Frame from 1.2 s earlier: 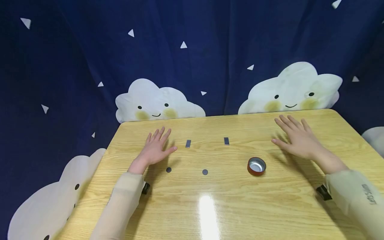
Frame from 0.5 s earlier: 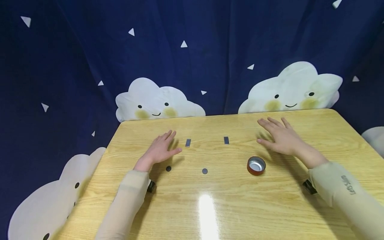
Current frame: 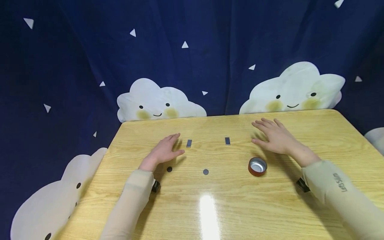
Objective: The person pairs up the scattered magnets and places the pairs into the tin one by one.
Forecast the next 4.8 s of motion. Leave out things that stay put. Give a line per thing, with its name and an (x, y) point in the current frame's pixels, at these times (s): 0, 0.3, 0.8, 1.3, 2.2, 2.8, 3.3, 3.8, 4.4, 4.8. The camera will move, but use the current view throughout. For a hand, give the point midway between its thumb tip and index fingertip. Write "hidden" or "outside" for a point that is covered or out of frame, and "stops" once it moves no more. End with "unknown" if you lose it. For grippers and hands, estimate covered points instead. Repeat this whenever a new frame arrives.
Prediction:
left hand: (184, 142) (185, 142) (188, 144) (190, 144) (191, 143) (192, 143) stops
right hand: (253, 131) (249, 132) (244, 135) (239, 136) (233, 138) (230, 141) (230, 143) stops

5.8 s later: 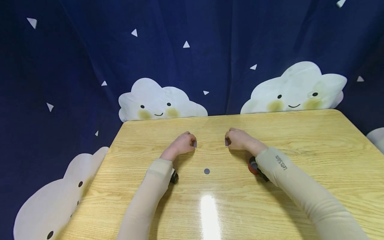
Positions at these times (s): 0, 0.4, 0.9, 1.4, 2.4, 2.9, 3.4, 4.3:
rectangular silver magnet: (195, 144) (196, 144) (199, 145) (200, 145) (205, 147) (205, 147) (206, 147) (209, 147)
rectangular silver magnet: (227, 143) (225, 143) (224, 144) (223, 145) (217, 146) (216, 147) (214, 147) (212, 147)
left hand: (196, 146) (198, 147) (200, 148) (202, 148) (205, 149) (207, 149) stops
right hand: (231, 145) (229, 147) (228, 147) (227, 147) (221, 148) (218, 148) (217, 149) (215, 148)

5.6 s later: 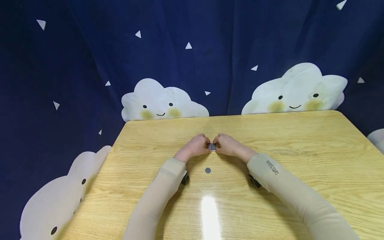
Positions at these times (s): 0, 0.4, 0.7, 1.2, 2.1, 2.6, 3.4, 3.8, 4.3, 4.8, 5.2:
right hand: (216, 147) (220, 148) (224, 148) (229, 149) (243, 155) (250, 159) (256, 163) stops

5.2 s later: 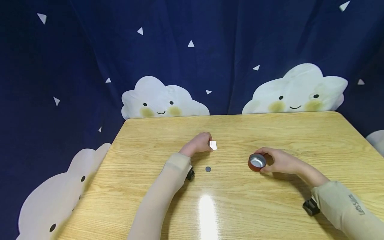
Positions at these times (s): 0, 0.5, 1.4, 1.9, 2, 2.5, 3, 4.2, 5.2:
rectangular silver magnet: (211, 145) (211, 144) (212, 146) (215, 147) (217, 148) (218, 147) (222, 146) (227, 147) (233, 150)
rectangular silver magnet: (214, 145) (215, 144) (217, 145) (220, 146) (220, 147) (222, 146) (225, 145) (230, 147) (237, 147)
left hand: (214, 146) (214, 145) (215, 143) (219, 145) (220, 145) (222, 145) (223, 144) (229, 145) (233, 147)

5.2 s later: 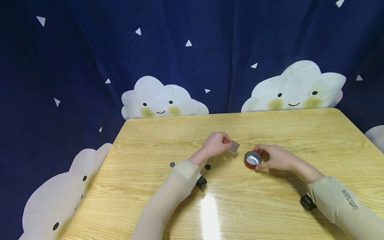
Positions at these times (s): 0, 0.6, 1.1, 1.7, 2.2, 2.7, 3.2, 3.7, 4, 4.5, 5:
rectangular silver magnet: (232, 148) (238, 150) (244, 153) (247, 156) (250, 158) stops
rectangular silver magnet: (236, 145) (241, 147) (246, 149) (249, 152) (252, 155) (255, 157) stops
left hand: (231, 145) (238, 146) (243, 149) (246, 152) (250, 154) stops

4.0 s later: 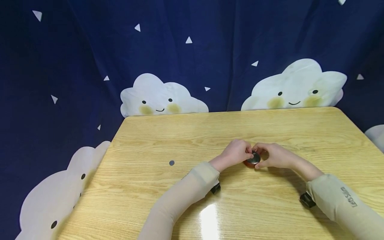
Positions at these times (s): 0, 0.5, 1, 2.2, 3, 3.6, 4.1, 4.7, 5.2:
left hand: (253, 156) (252, 156) (252, 155) (221, 148) (200, 150) (190, 156) (182, 158) (178, 163) (176, 163)
right hand: (254, 160) (254, 160) (254, 160) (240, 151) (223, 157) (215, 163) (211, 166) stops

